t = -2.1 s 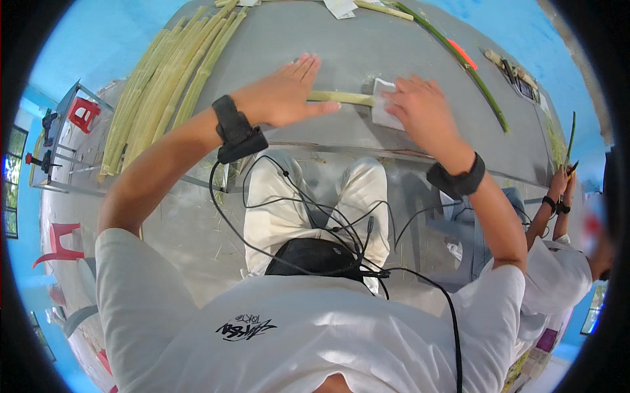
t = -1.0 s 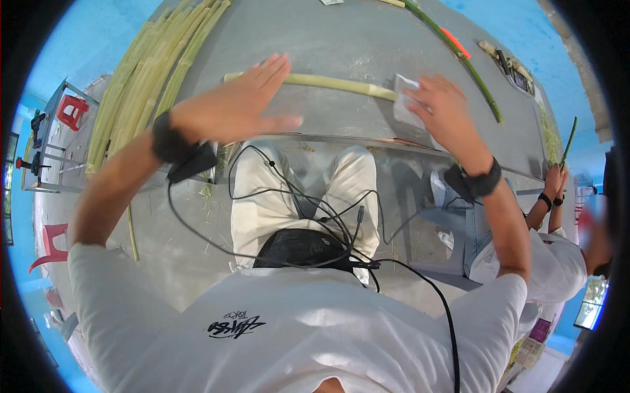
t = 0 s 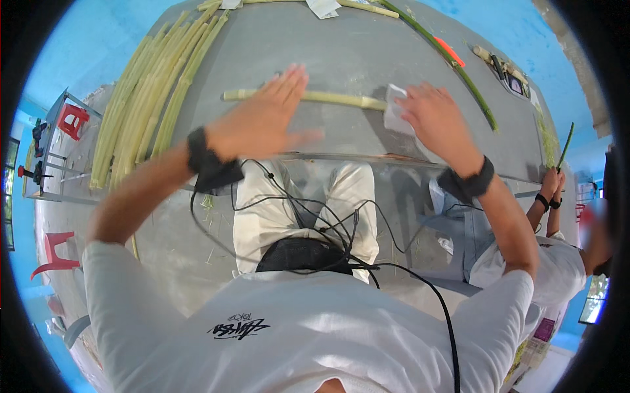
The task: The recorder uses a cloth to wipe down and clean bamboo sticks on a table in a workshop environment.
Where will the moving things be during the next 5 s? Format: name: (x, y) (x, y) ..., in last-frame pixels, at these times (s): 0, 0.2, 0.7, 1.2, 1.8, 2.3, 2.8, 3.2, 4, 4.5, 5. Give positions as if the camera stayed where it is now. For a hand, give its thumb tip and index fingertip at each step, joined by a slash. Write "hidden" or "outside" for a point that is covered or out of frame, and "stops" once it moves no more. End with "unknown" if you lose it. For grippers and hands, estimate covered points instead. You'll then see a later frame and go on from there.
pale peeled bamboo stick: (340, 98) (338, 88) (334, 93) (339, 118) (335, 122) (335, 120) (341, 109) (339, 107) (342, 113) (334, 107) (334, 110)
small white cloth: (397, 109) (370, 95) (385, 102) (413, 131) (417, 136) (420, 132) (402, 120) (385, 114) (396, 120) (366, 111) (369, 114)
left hand: (310, 136)/(299, 76) (319, 111)/(302, 61) (289, 116)/(272, 64) (276, 175)/(269, 103) (263, 191)/(252, 115) (263, 184)/(249, 109) (302, 145)/(290, 85) (287, 142)/(278, 81) (295, 162)/(291, 92) (310, 148)/(304, 83) (321, 161)/(311, 91)
right hand: (404, 114)/(396, 103) (383, 99)/(374, 89) (394, 108)/(385, 94) (419, 137)/(410, 123) (425, 141)/(416, 126) (428, 140)/(416, 123) (413, 127)/(404, 115) (397, 121)/(386, 107) (407, 128)/(397, 113) (384, 119)/(373, 106) (385, 120)/(372, 104)

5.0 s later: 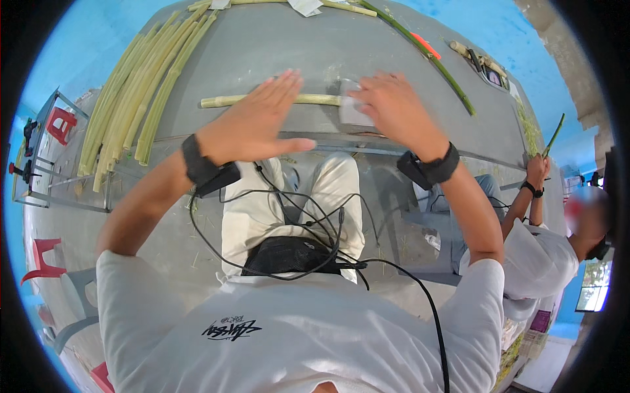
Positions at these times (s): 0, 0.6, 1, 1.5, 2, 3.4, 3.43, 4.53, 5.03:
pale peeled bamboo stick: (317, 99) (320, 101) (321, 106) (319, 106) (317, 105) (316, 116) (315, 116) (322, 109) (313, 101)
small white cloth: (351, 104) (348, 103) (409, 118) (396, 113) (364, 108) (404, 130) (404, 129) (353, 108) (355, 102)
left hand: (305, 148)/(295, 81) (312, 146)/(302, 81) (266, 158)/(261, 89) (287, 152)/(285, 84) (290, 146)/(287, 80) (257, 186)/(255, 110) (248, 185)/(244, 109) (320, 150)/(319, 88) (298, 133)/(293, 74)
right hand: (367, 110)/(354, 95) (368, 111)/(356, 98) (416, 125)/(404, 110) (407, 122)/(393, 107) (373, 115)/(365, 101) (406, 130)/(400, 117) (409, 131)/(403, 118) (359, 114)/(351, 104) (362, 107)/(354, 96)

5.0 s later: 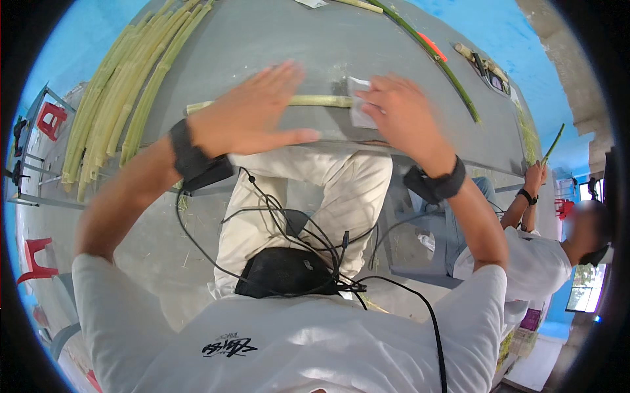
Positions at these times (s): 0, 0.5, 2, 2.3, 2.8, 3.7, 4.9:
pale peeled bamboo stick: (315, 100) (317, 116) (316, 107) (332, 109) (334, 118) (335, 123) (333, 114)
small white cloth: (360, 103) (399, 122) (388, 114) (422, 124) (434, 128) (433, 131) (430, 122)
left hand: (298, 135)/(295, 70) (261, 182)/(259, 102) (271, 143)/(278, 79) (241, 131)/(248, 81) (221, 126)/(221, 113) (225, 133)/(219, 119) (190, 121)/(183, 123)
right hand: (367, 109)/(360, 97) (405, 130)/(398, 118) (394, 118)/(386, 104) (426, 131)/(421, 113) (436, 136)/(438, 116) (437, 135)/(441, 117) (423, 128)/(455, 96)

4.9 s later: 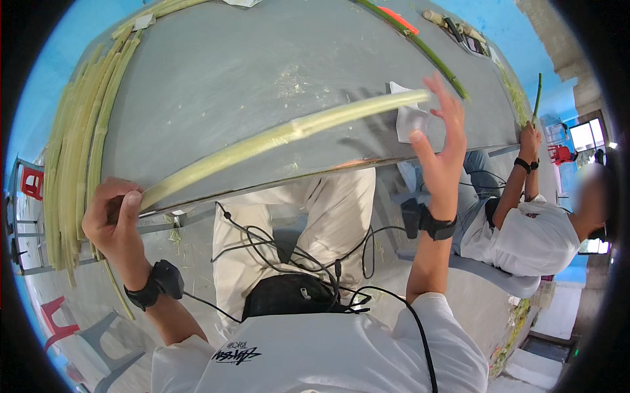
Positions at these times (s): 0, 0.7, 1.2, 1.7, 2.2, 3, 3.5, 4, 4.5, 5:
pale peeled bamboo stick: (290, 132) (336, 289) (336, 279) (340, 233) (330, 217) (281, 203) (265, 170) (226, 173) (257, 161) (289, 170)
small white cloth: (411, 116) (411, 116) (411, 116) (411, 116) (411, 116) (411, 116) (411, 116) (400, 108) (405, 121) (354, 147)
left hand: (138, 189)/(132, 192) (148, 300)/(131, 276) (148, 297)/(119, 254) (178, 274)/(147, 249) (178, 259)/(155, 244) (152, 234)/(134, 222) (270, 213)/(270, 202) (190, 227)/(178, 206) (188, 200)/(194, 175) (217, 204)/(214, 184)
right hand: (401, 128)/(434, 79) (362, 342)/(366, 305) (376, 329)/(382, 290) (430, 236)/(422, 204) (470, 180)/(462, 165) (380, 189)/(378, 171) (301, 248)/(286, 219) (396, 129)/(400, 104) (400, 119)/(402, 103) (360, 159)/(353, 142)

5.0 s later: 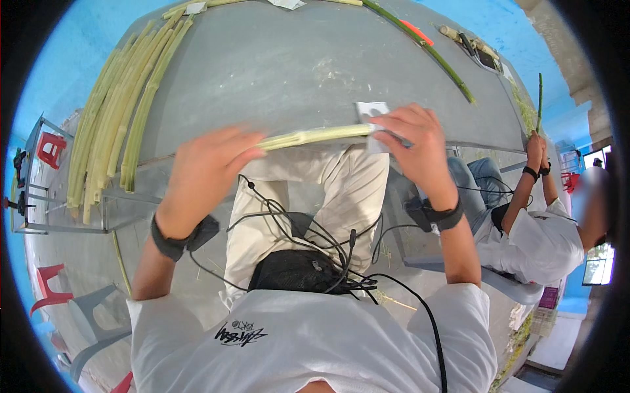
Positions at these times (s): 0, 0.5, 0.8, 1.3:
pale peeled bamboo stick: (320, 135) (312, 143) (296, 144) (272, 151)
small white cloth: (374, 126) (344, 131) (375, 128) (384, 127)
left hand: (256, 153)/(256, 137) (247, 165)/(250, 146) (231, 167)/(232, 147) (192, 179)/(187, 165)
right hand: (378, 137)/(373, 121) (352, 147)/(348, 128) (374, 145)/(371, 127) (386, 141)/(383, 121)

